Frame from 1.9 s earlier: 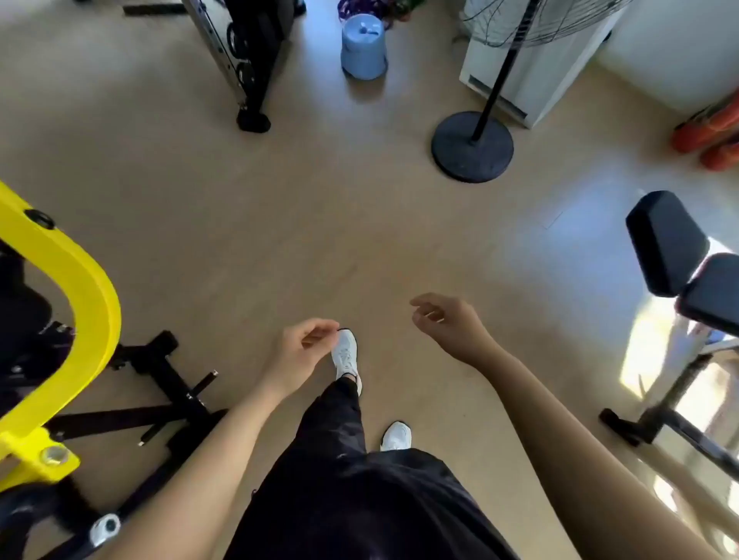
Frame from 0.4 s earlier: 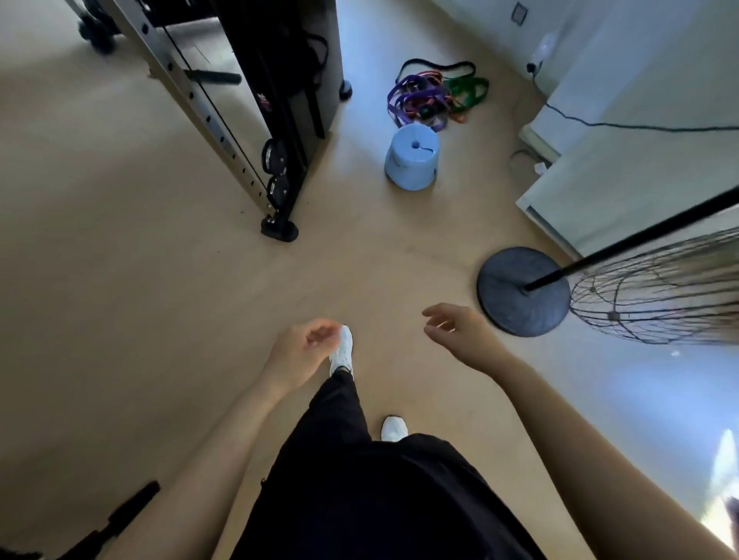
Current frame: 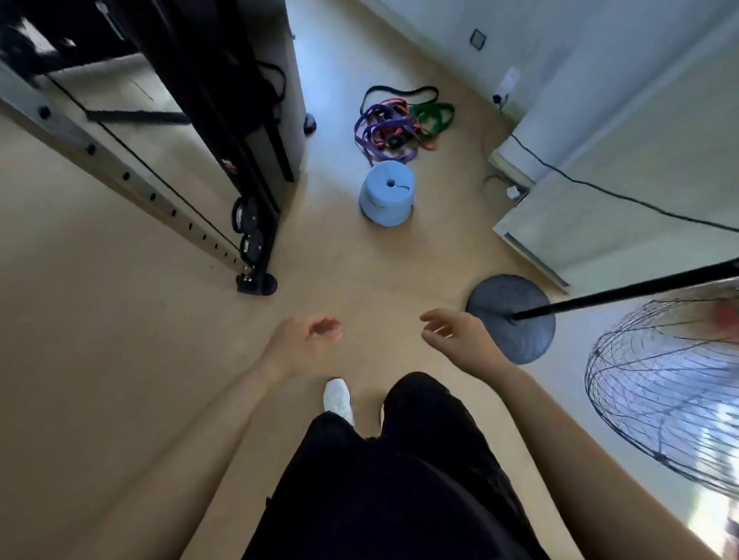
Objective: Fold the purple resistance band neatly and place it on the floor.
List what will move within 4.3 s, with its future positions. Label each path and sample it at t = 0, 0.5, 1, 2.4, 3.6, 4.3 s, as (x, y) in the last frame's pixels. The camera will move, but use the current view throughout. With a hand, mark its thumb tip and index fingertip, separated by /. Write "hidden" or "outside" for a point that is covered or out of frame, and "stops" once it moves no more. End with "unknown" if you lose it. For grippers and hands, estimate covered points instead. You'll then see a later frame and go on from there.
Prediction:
purple resistance band: (385, 133) (385, 133) (385, 133) (392, 130) (383, 125) (404, 21)
left hand: (336, 333)/(340, 327) (370, 192)/(375, 190) (369, 86)/(373, 85) (403, 64)/(403, 68) (402, 66)/(400, 65) outside
right hand: (426, 333)/(422, 321) (435, 203)/(430, 199) (443, 96)/(442, 97) (426, 73)/(425, 74) (401, 77)/(400, 74) (411, 1)/outside

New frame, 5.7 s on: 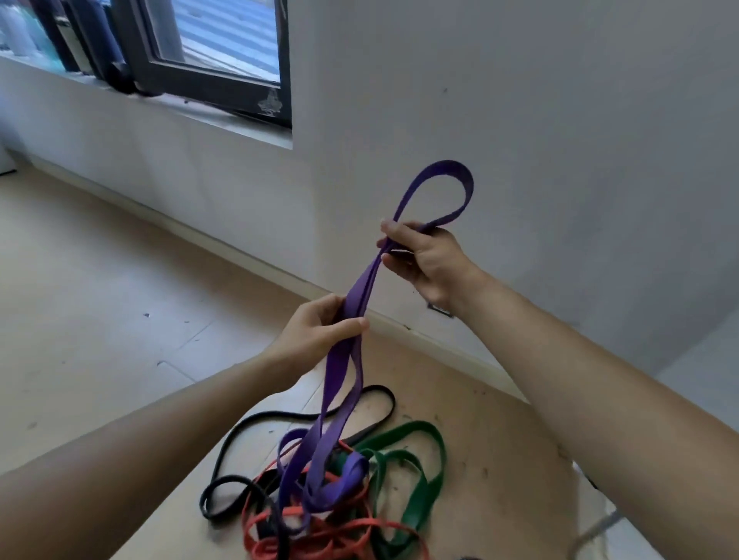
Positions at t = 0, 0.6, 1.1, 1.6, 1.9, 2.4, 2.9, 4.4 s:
purple resistance band: (352, 318) (307, 414) (342, 418) (350, 335) (352, 329) (320, 427) (315, 381) (251, 404)
left hand: (362, 324)/(363, 314) (347, 355)/(353, 329) (338, 412)/(345, 392) (348, 375)/(350, 364) (320, 353)/(330, 336) (321, 332)/(331, 339) (292, 358)/(300, 368) (228, 320)/(234, 309)
right hand: (382, 224)/(384, 233) (356, 355)/(360, 292) (372, 341)/(373, 322) (504, 232)/(498, 235) (466, 330)/(460, 322) (379, 399)/(379, 381) (400, 404)/(388, 378) (479, 355)/(470, 358)

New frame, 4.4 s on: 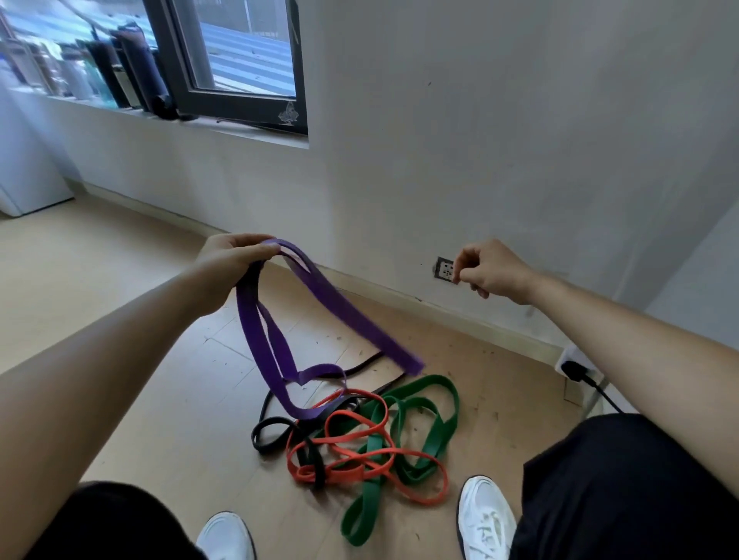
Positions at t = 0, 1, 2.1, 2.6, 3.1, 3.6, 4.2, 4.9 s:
purple resistance band: (294, 312) (323, 292) (338, 261) (346, 277) (360, 288) (339, 298) (350, 247) (369, 314)
left hand: (276, 247)/(279, 244) (316, 237)/(319, 220) (323, 231)/(315, 260) (334, 291)/(321, 287) (351, 302)/(352, 311) (365, 285)/(364, 276) (322, 297)/(326, 286) (375, 262)/(379, 260)
right hand: (466, 278)/(459, 279) (383, 307)/(379, 301) (374, 275)/(383, 268) (383, 280)/(376, 285) (379, 308)/(377, 298) (366, 293)/(362, 274) (425, 196)/(420, 192) (382, 252)/(379, 248)

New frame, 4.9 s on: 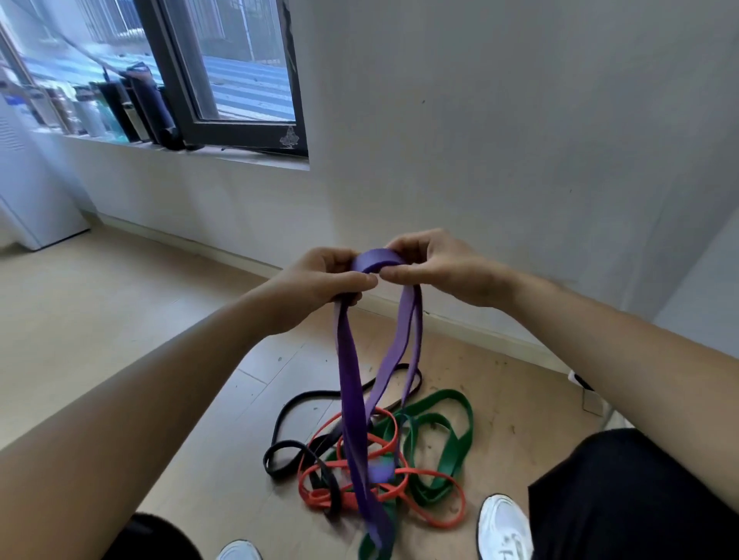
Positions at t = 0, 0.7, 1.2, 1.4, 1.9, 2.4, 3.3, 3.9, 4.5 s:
purple resistance band: (369, 335) (376, 250) (383, 324) (377, 322) (383, 310) (380, 311) (433, 318) (423, 315) (395, 357)
left hand: (373, 283)/(377, 280) (348, 303)/(351, 297) (384, 304)/(383, 294) (372, 317)/(369, 305) (366, 303)/(368, 292) (359, 336)/(365, 316) (317, 283)/(329, 298) (286, 361)/(304, 329) (394, 325)/(380, 317)
right hand: (380, 273)/(377, 268) (431, 221)/(432, 218) (380, 295)/(387, 285) (389, 273)/(388, 263) (389, 310)/(380, 283) (393, 256)/(386, 246) (459, 280)/(456, 279) (448, 284)/(445, 281) (410, 318)/(391, 299)

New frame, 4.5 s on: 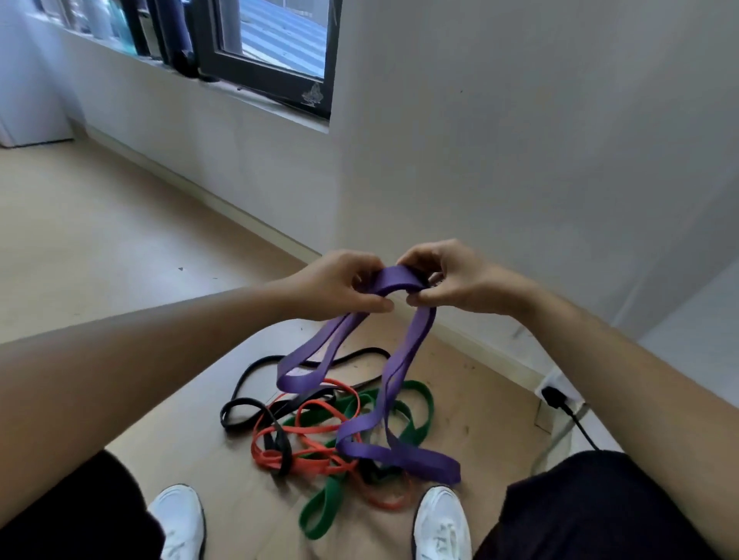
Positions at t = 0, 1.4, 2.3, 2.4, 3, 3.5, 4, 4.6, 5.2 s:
purple resistance band: (387, 335) (357, 311) (350, 306) (356, 308) (382, 293) (395, 260) (351, 302) (374, 277) (385, 296)
left hand: (393, 304)/(380, 293) (367, 248)/(369, 234) (354, 246)/(362, 236) (367, 254)/(374, 235) (411, 287)/(411, 271) (377, 296)/(378, 281) (381, 280)/(386, 272) (373, 296)/(372, 278) (394, 291)/(398, 283)
right hand: (410, 301)/(395, 277) (389, 236)/(384, 212) (374, 210)/(375, 186) (382, 206)/(381, 183) (450, 165)/(447, 148) (511, 174)/(509, 159) (439, 320)/(424, 295) (400, 264)/(396, 243) (409, 295)/(403, 274)

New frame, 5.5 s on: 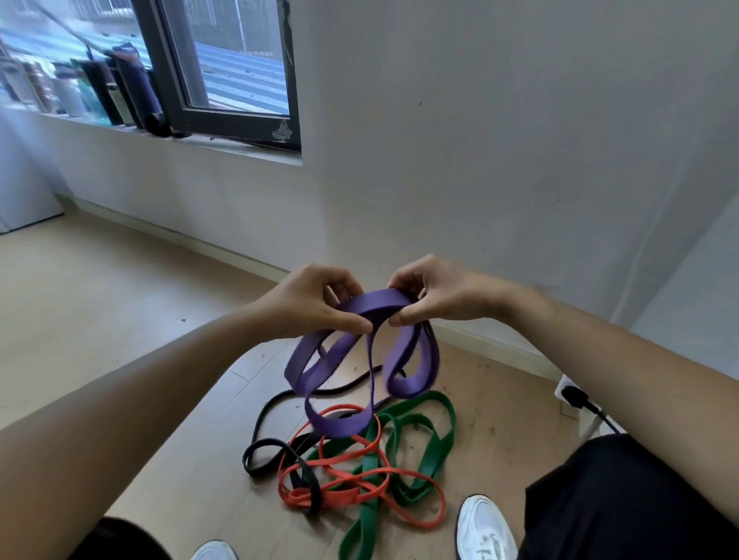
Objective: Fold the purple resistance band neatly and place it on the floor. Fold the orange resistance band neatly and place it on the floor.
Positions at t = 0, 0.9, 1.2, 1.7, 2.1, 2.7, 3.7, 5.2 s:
purple resistance band: (369, 329) (371, 317) (363, 335) (388, 329) (369, 298) (358, 282) (373, 341) (397, 342)
left hand: (372, 328)/(366, 304) (373, 304)/(369, 288) (377, 312)/(372, 292) (382, 344)/(360, 276) (415, 332)/(350, 241) (356, 293)/(351, 266) (357, 357)/(360, 335) (337, 392)/(337, 385)
right hand: (391, 318)/(388, 304) (395, 310)/(394, 296) (386, 313)/(379, 287) (392, 275)/(381, 253) (396, 234)/(386, 211) (428, 242)/(421, 227) (401, 341)/(397, 330) (403, 383)/(400, 367)

